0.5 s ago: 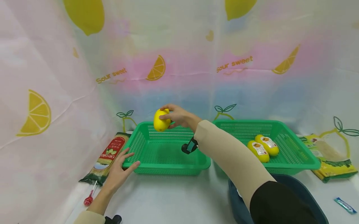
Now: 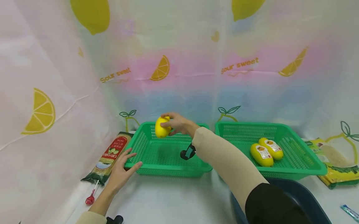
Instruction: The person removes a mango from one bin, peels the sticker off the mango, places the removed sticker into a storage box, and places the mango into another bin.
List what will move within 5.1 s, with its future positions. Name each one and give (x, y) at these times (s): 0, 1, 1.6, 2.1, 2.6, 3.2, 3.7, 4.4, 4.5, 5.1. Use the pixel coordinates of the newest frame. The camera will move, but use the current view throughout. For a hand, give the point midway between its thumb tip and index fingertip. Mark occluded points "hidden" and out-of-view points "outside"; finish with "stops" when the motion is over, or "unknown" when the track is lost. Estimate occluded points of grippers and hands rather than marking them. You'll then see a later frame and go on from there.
yellow mango: (163, 127) (156, 140) (155, 145) (151, 147) stops
right hand: (157, 121) (150, 134) (148, 139) (147, 140) (159, 138) (213, 142) (249, 143) (264, 125) (264, 123) (262, 126)

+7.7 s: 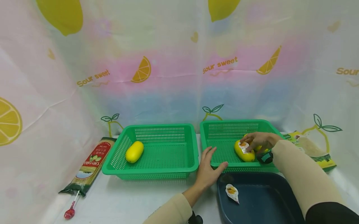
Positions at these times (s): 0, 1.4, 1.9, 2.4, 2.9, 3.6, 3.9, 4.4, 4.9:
yellow mango: (245, 151) (241, 150) (242, 148) (242, 146) (243, 145) (244, 144) (244, 144) (246, 142) (246, 140)
white printed fruit sticker: (245, 147) (239, 147) (240, 143) (241, 142) (241, 140) (242, 139) (243, 139) (245, 137) (245, 134)
right hand: (240, 148) (234, 148) (235, 145) (236, 143) (235, 141) (236, 139) (237, 139) (239, 137) (239, 134)

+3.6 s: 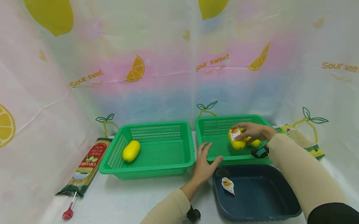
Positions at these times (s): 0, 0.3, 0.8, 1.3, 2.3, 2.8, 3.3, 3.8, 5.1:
yellow mango: (237, 138) (238, 138) (239, 136) (239, 134) (234, 131) (230, 133) (224, 145) (217, 159) (186, 196)
white printed fruit sticker: (236, 134) (237, 134) (238, 132) (238, 129) (234, 127) (229, 129) (224, 141) (217, 155) (185, 192)
right hand: (230, 135) (232, 134) (233, 133) (233, 130) (229, 127) (225, 130) (219, 141) (211, 155) (178, 192)

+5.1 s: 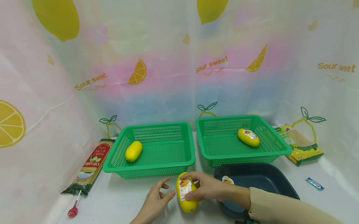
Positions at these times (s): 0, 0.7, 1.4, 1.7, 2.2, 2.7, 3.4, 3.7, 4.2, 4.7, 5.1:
left hand: (170, 185) (172, 184) (177, 191) (179, 192) (179, 191) (180, 190) (182, 191) (182, 191) stops

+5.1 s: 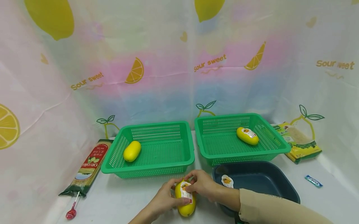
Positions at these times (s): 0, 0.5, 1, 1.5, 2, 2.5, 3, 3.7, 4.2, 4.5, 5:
white printed fruit sticker: (187, 192) (187, 192) (185, 192) (185, 191) (185, 192) (185, 192) (185, 191) (210, 174) (239, 175) (242, 179) (242, 181)
right hand: (181, 187) (183, 186) (182, 186) (184, 188) (184, 188) (184, 188) (185, 188) (210, 169) (236, 169) (242, 173) (241, 175)

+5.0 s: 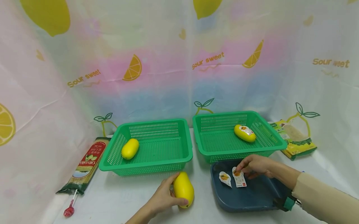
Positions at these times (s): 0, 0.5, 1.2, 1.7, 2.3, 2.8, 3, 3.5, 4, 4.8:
left hand: (180, 187) (181, 187) (181, 187) (180, 187) (181, 187) (183, 186) (183, 186) (183, 186) (182, 186) (157, 174)
right hand: (238, 172) (237, 173) (236, 177) (236, 175) (235, 173) (231, 172) (230, 172) (229, 173) (228, 172) (220, 173)

